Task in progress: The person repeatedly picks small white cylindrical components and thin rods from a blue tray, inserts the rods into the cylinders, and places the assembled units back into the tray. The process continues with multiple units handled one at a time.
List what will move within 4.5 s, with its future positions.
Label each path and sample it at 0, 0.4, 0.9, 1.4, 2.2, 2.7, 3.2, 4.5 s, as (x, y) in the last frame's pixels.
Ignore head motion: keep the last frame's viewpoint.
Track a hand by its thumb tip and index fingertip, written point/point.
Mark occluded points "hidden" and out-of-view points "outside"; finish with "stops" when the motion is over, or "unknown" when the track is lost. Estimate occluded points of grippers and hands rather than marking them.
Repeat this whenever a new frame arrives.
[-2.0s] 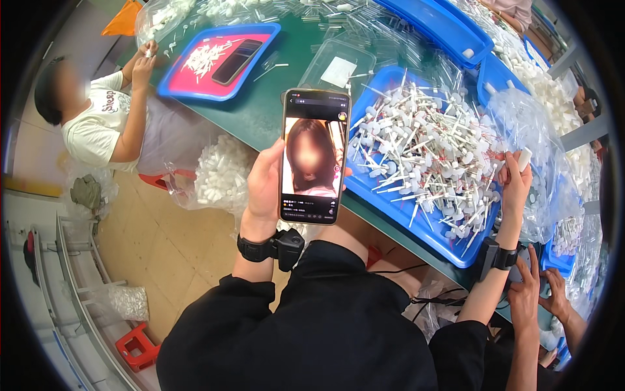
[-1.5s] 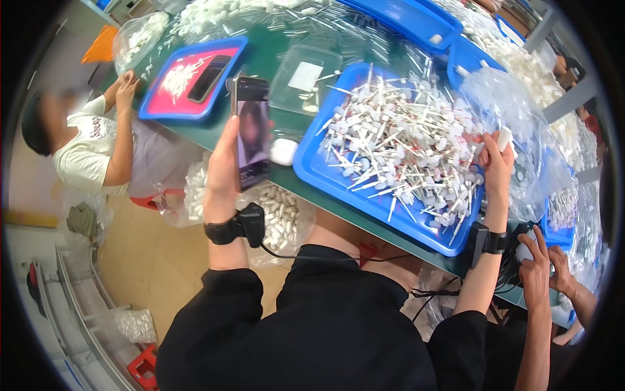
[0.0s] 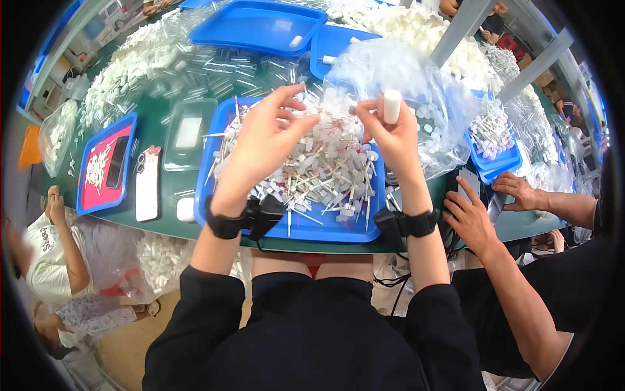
white plastic cylinder: (392, 107) (382, 133) (365, 115) (373, 122) (369, 127) (359, 118) (345, 129) (211, 82)
thin white rod with translucent cap: (342, 109) (347, 129) (325, 119) (334, 116) (337, 123) (335, 119) (334, 126) (207, 89)
left hand: (309, 118)/(304, 92) (332, 137)/(330, 118) (305, 124)/(307, 107) (314, 122)/(315, 106) (320, 125)/(325, 109) (323, 129)/(329, 107) (323, 138)/(333, 113) (212, 92)/(197, 84)
right hand: (360, 112)/(367, 108) (352, 135)/(355, 129) (367, 113)/(357, 114) (362, 129)/(358, 110) (362, 132)/(358, 118) (359, 127)/(358, 110) (349, 138)/(348, 121) (334, 76)/(326, 70)

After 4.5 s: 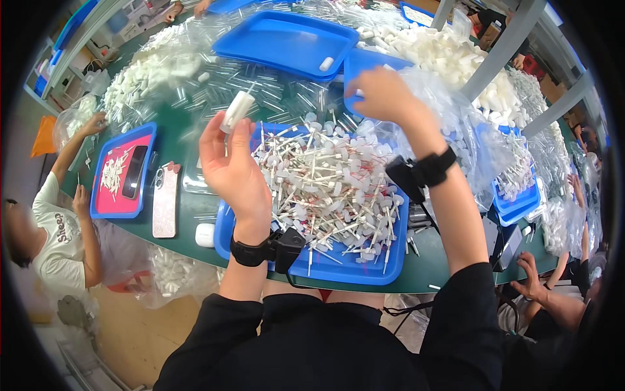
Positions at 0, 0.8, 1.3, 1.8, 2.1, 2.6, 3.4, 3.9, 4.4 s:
white plastic cylinder: (237, 111) (326, 133) (353, 152) (361, 160) (355, 161) (365, 164) (375, 179) stops
thin white rod with translucent cap: (232, 119) (315, 133) (343, 150) (349, 158) (345, 158) (353, 162) (355, 168) (356, 173) (359, 176)
clear plastic tube: hidden (374, 85) (388, 155) (392, 160) (385, 166) (391, 168) hidden hidden hidden
left hand: (238, 124)/(221, 112) (315, 137)/(315, 121) (341, 156)/(342, 142) (350, 165)/(353, 152) (346, 165)/(349, 151) (350, 171)/(354, 151) (344, 182)/(357, 167) (350, 184)/(354, 163) (350, 180)/(359, 166)
right hand: (364, 106)/(356, 98) (371, 98)/(377, 82) (388, 165)/(392, 147) (385, 169)/(388, 149) (379, 176)/(384, 159) (374, 177)/(379, 156) (369, 187)/(374, 167) stops

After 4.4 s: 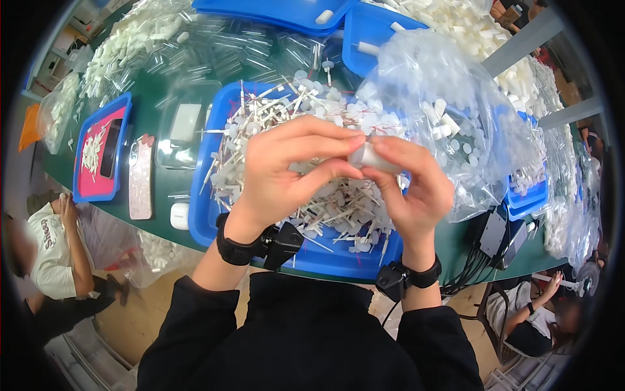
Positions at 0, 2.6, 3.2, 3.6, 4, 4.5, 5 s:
white plastic cylinder: (374, 157) (429, 161) (454, 161) (335, 333) (312, 334) (261, 310) hidden
thin white rod with translucent cap: (357, 154) hidden hidden (334, 332) (297, 328) (243, 305) hidden
clear plastic tube: hidden hidden hidden hidden (338, 345) (293, 320) hidden
left hand: (346, 159)/(358, 142) (337, 144)/(352, 132) (333, 141)/(351, 126) (325, 348)/(323, 311) (299, 343)/(291, 327) (238, 310)/(224, 296) (219, 254)/(196, 248)
right hand: (366, 165)/(380, 145) (437, 129)/(428, 180) (465, 136)/(455, 183) (354, 334)/(346, 299) (337, 343)/(346, 323) (298, 331)/(293, 315) (393, 208)/(393, 194)

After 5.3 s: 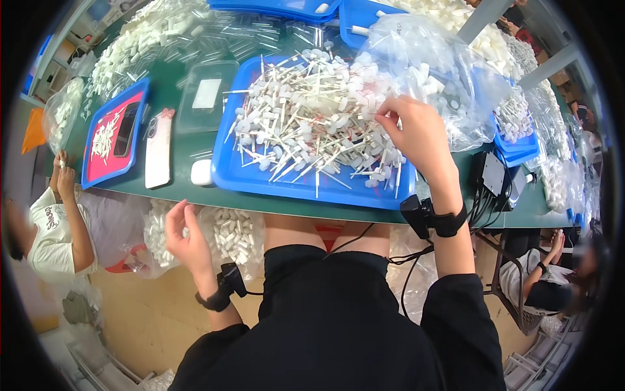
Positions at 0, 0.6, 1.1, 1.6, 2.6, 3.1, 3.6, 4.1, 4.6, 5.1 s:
thin white rod with translucent cap: hidden (366, 172) (323, 169) (346, 166) (378, 201) (379, 200) (385, 221) (389, 236) (382, 233) (402, 195)
white plastic cylinder: hidden hidden hidden hidden (426, 205) (415, 205) (423, 227) (420, 237) (399, 237) (416, 202)
left hand: (188, 209)/(184, 200) (362, 181)/(374, 151) (314, 169)/(310, 144) (326, 178)/(325, 151) (355, 210)/(362, 183) (362, 207)/(370, 180) (364, 227)/(375, 203) (379, 248)/(390, 219) (382, 242)/(386, 217) outside
right hand: (382, 119)/(385, 116) (386, 176)/(387, 167) (439, 81)/(442, 77) (441, 86)/(439, 77) (428, 217)/(426, 191) (414, 219)/(418, 196) (420, 238)/(425, 215) (416, 244)/(421, 224) (400, 242)/(404, 221) (410, 215)/(417, 192)

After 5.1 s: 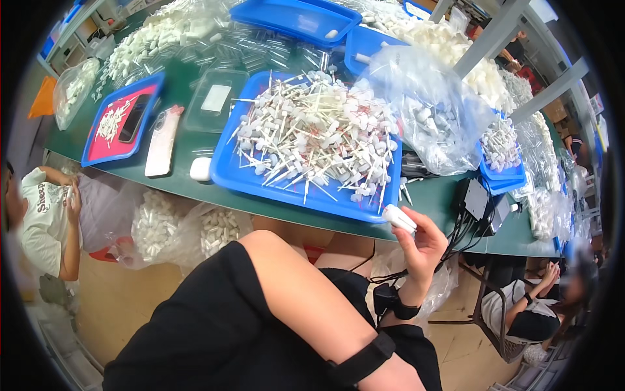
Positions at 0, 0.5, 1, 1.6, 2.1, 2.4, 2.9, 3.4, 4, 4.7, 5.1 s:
thin white rod with translucent cap: (390, 213) (394, 214) (394, 218) (384, 217) (370, 219) (363, 221) (364, 220) (363, 222) (369, 224) (246, 137) (261, 136)
white plastic cylinder: (401, 220) (405, 222) (404, 226) (394, 223) (382, 226) (374, 227) (375, 226) (374, 228) (384, 229) (260, 136) (282, 132)
left hand: outside outside outside outside outside outside outside outside (430, 390)/(452, 364) (249, 151)/(246, 130) (272, 148)/(266, 128)
right hand: (395, 232)/(404, 211) (399, 230)/(407, 213) (396, 236)/(404, 219) (387, 234)/(394, 217) (377, 235)/(382, 219) (371, 235)/(377, 219) (370, 235)/(376, 218) (370, 236)/(375, 220) (375, 238)/(379, 219) (310, 69)/(312, 65) (343, 47)/(339, 33)

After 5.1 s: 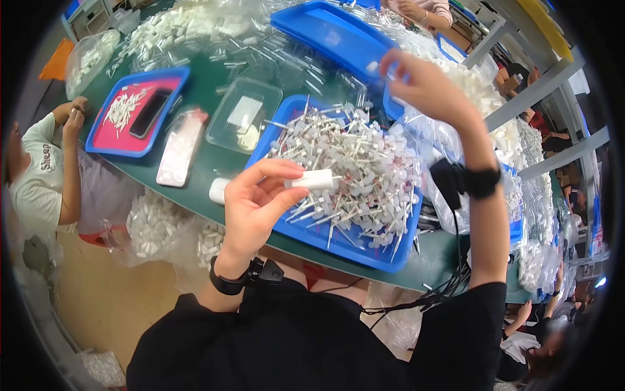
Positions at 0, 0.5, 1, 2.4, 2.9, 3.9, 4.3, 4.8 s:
thin white rod with translucent cap: (293, 181) (364, 236) (372, 268) (373, 303) (378, 284) (396, 286) (388, 280) (378, 273)
white plastic cylinder: (315, 180) (385, 240) (388, 270) (387, 308) (381, 287) (394, 289) (385, 287) (374, 279)
clear plastic tube: (388, 70) (412, 243) (408, 276) hidden hidden hidden hidden hidden
left hand: (302, 195)/(299, 174) (366, 247)/(376, 230) (367, 277)/(382, 266) (362, 306)/(376, 300) (373, 286)/(385, 262) (353, 268)/(361, 261) stops
right hand: (385, 91)/(382, 74) (418, 257)/(415, 226) (399, 285)/(409, 265) (375, 308)/(393, 297) (369, 289)/(377, 274) (422, 257)/(394, 302) (388, 268)/(385, 298) (390, 251)/(371, 288)

